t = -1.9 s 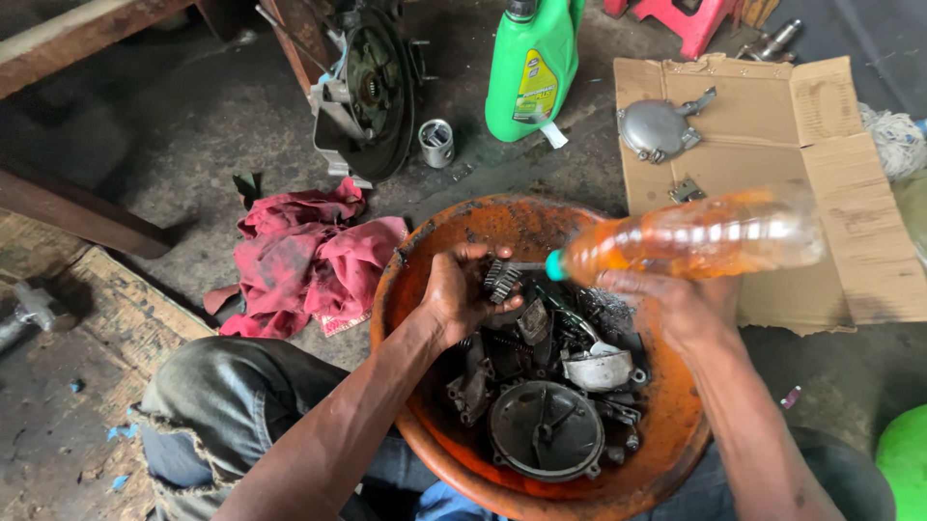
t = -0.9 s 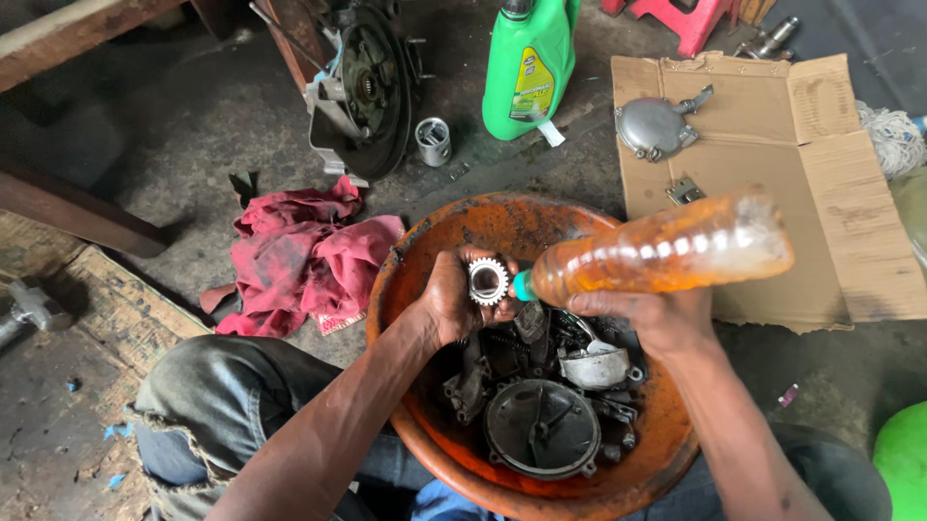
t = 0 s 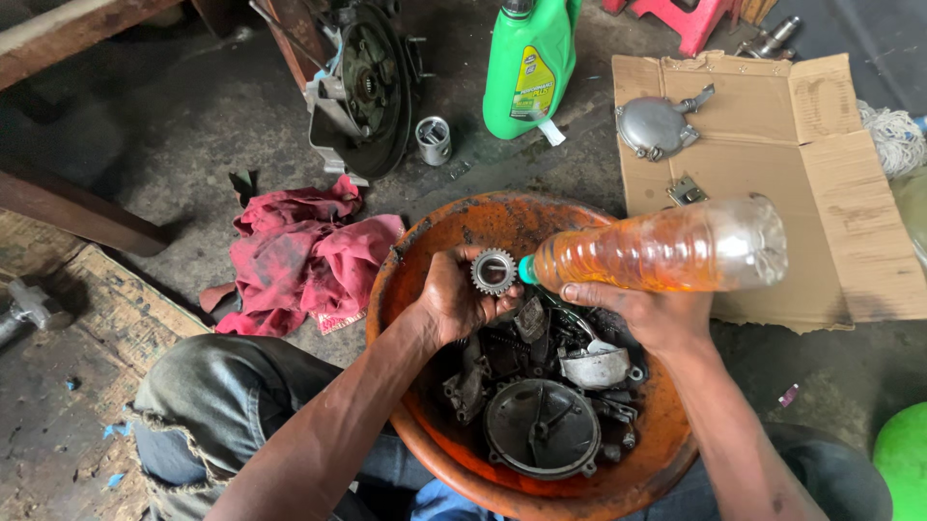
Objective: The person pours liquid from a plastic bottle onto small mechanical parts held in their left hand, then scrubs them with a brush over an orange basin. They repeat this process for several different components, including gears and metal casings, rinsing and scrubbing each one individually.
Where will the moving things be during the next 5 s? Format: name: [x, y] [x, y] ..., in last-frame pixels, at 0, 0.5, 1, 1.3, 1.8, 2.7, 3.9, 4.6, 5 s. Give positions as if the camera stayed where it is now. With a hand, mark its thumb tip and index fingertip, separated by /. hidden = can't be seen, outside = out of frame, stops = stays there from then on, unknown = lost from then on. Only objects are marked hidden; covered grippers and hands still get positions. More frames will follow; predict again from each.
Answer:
clear plastic bottle of orange liquid with teal cap: [658, 252] [674, 241] [662, 248] [651, 248] [649, 253] [644, 254] [645, 257] [633, 261] [651, 259]
left hand: [484, 249]/[510, 265] [473, 235]/[515, 253] [478, 235]/[512, 258] [477, 236]/[509, 256] [479, 235]/[508, 256] [479, 234]/[509, 255] [495, 243]/[500, 240] [496, 245]/[503, 240] [459, 248]/[497, 242]
right hand: [573, 293]/[604, 244] [590, 274]/[625, 226] [578, 281]/[625, 233] [565, 286]/[599, 243] [561, 288]/[592, 248] [559, 290]/[593, 248] [567, 292]/[598, 244] [552, 299]/[578, 259] [562, 300]/[585, 254]

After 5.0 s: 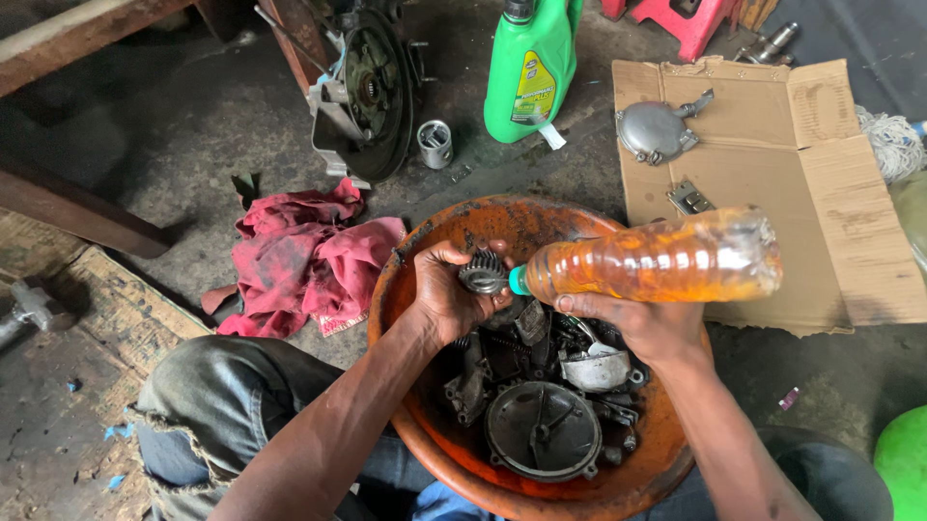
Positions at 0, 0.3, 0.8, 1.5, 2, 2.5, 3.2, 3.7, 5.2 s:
clear plastic bottle of orange liquid with teal cap: [652, 262] [640, 267] [633, 267] [671, 260] [664, 260] [676, 251] [685, 245] [678, 244] [671, 246]
small metal gear: [484, 272] [488, 274] [488, 276] [491, 274] [498, 278] [509, 277] [509, 267] [509, 267] [500, 247]
left hand: [461, 251]/[498, 244] [467, 252]/[494, 250] [470, 253]/[496, 248] [473, 280]/[491, 238] [481, 281]/[499, 240] [502, 268]/[497, 231] [497, 253]/[509, 246] [496, 254]/[508, 247] [469, 225]/[518, 244]
right hand: [563, 303]/[586, 256] [557, 306]/[579, 265] [553, 306]/[579, 261] [586, 298]/[615, 252] [581, 295]/[619, 251] [592, 285]/[630, 238] [604, 289]/[639, 233] [598, 287]/[631, 238] [598, 275]/[651, 216]

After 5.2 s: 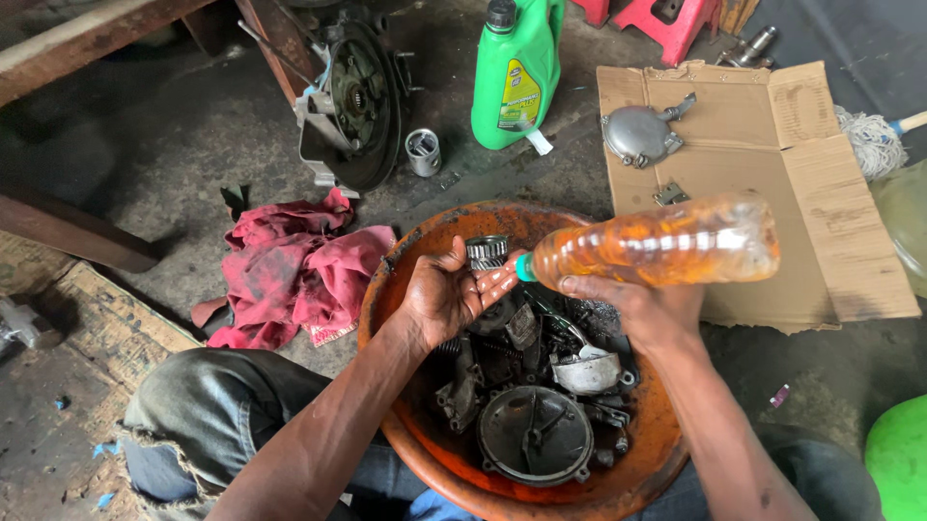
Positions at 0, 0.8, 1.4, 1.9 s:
clear plastic bottle of orange liquid with teal cap: [652, 247] [660, 237] [685, 187] [601, 168]
small metal gear: [487, 253] [490, 264] [530, 233] [513, 251]
left hand: [456, 232]/[505, 249] [468, 247]/[513, 253] [523, 212]/[540, 208] [522, 236]/[527, 231]
right hand: [582, 279]/[632, 219] [593, 270]/[623, 221] [724, 158]/[677, 177] [635, 137]/[600, 151]

